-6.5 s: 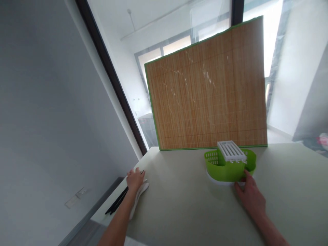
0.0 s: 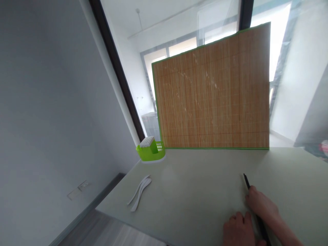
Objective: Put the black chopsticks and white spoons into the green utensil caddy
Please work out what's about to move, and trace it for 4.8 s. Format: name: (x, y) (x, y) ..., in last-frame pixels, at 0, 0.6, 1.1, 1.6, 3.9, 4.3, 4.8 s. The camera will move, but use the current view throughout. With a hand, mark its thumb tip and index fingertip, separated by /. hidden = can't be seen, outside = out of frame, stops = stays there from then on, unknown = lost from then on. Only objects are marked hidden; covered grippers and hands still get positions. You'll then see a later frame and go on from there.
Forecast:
green utensil caddy: (151, 152) (151, 152) (151, 152) (151, 152) hidden (173, 151) (207, 158)
black chopsticks: (256, 210) (248, 202) (249, 216) stops
white spoons: (140, 191) (140, 191) (143, 187) (166, 183) (234, 207) stops
left hand: outside/(250, 214) (178, 190)/(173, 177) (143, 188)/(142, 187) (163, 186)/(164, 184) unknown
right hand: (249, 195)/(249, 195) (243, 194)/(244, 185) (232, 198)/(229, 192) (233, 198)/(229, 195) (239, 193)/(233, 189) stops

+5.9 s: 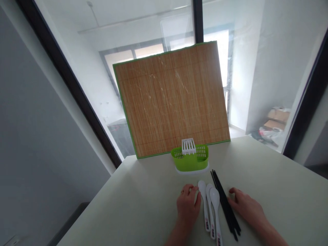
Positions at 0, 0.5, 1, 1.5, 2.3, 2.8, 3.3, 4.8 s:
pair of black chopsticks: hidden (229, 204) (236, 195) (198, 180) (193, 182) (191, 183) (184, 174) (181, 146)
left hand: (197, 193)/(199, 188) (199, 200)/(204, 197) (200, 200)/(205, 198) (197, 195)/(198, 189) (194, 192)/(193, 190) (191, 191)/(193, 189) (183, 174)/(184, 173) (173, 161)/(174, 159)
right hand: (229, 196)/(230, 194) (230, 199)/(230, 196) (234, 194)/(234, 194) (196, 186)/(197, 189) (190, 183)/(190, 186) (189, 183)/(187, 183) (196, 178)/(192, 175) (230, 205)/(232, 207)

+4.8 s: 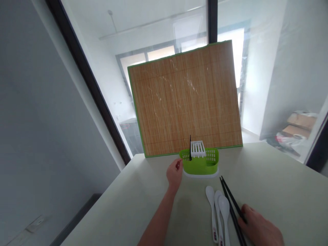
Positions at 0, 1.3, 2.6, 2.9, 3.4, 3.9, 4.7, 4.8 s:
pair of black chopsticks: (238, 209) (252, 199) (216, 193) (196, 191) (176, 147) (187, 146) stops
left hand: (181, 162)/(182, 160) (191, 193)/(193, 190) (219, 194)/(220, 192) (198, 192)/(198, 189) (180, 149)/(179, 148) (189, 147)/(186, 148) (191, 144)/(191, 145) (192, 144)/(191, 146)
right hand: (242, 215)/(244, 218) (254, 202)/(254, 202) (215, 198)/(209, 195) (195, 200)/(191, 199) (217, 181)/(214, 179) (228, 178)/(227, 175) (225, 180)/(222, 178) (225, 180)/(222, 178)

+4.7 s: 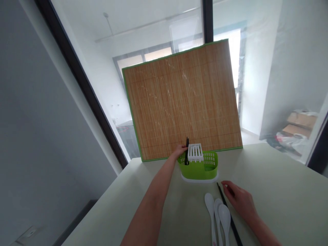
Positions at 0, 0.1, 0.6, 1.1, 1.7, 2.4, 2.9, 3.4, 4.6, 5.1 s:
black chopsticks: (230, 215) (230, 215) (230, 215) (230, 215) (235, 227) (244, 195) (182, 209) (187, 206) (183, 150) (186, 152)
left hand: (189, 148)/(188, 149) (189, 148)/(189, 150) (189, 147)/(188, 152) (176, 157)/(175, 154) (175, 197)/(175, 190) (178, 197)/(180, 193) (189, 206)/(189, 197) (189, 204)/(191, 201) (186, 149)/(183, 151) (187, 151)/(186, 151)
right hand: (225, 187)/(222, 185) (225, 187)/(222, 185) (225, 188)/(222, 185) (228, 191)/(225, 188) (241, 226)/(240, 224) (245, 199)/(245, 200) (189, 214)/(187, 214) (193, 217)/(192, 220) (219, 188)/(215, 184) (218, 187)/(215, 185)

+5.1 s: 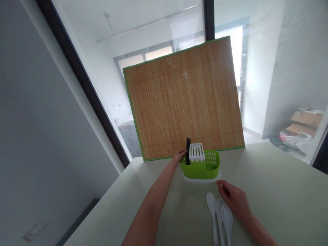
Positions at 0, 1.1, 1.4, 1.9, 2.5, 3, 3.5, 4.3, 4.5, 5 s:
white spoon: (213, 215) (213, 215) (213, 215) (213, 215) (215, 220) (206, 205) (197, 189) (182, 154) stops
left hand: (188, 151)/(187, 151) (186, 153)/(185, 155) (187, 154)/(184, 158) (179, 183)/(180, 179) (195, 202)/(198, 200) (201, 203)/(199, 195) (195, 188)/(196, 188) (181, 150)/(180, 152) (183, 154)/(181, 155) (178, 155)/(172, 150)
right hand: (220, 187)/(217, 184) (221, 187)/(218, 184) (221, 187)/(218, 184) (218, 190)/(217, 188) (211, 195)/(214, 200) (213, 194)/(209, 188) (216, 199)/(211, 193) (216, 193)/(216, 195) (216, 193)/(215, 195) (216, 197)/(215, 197)

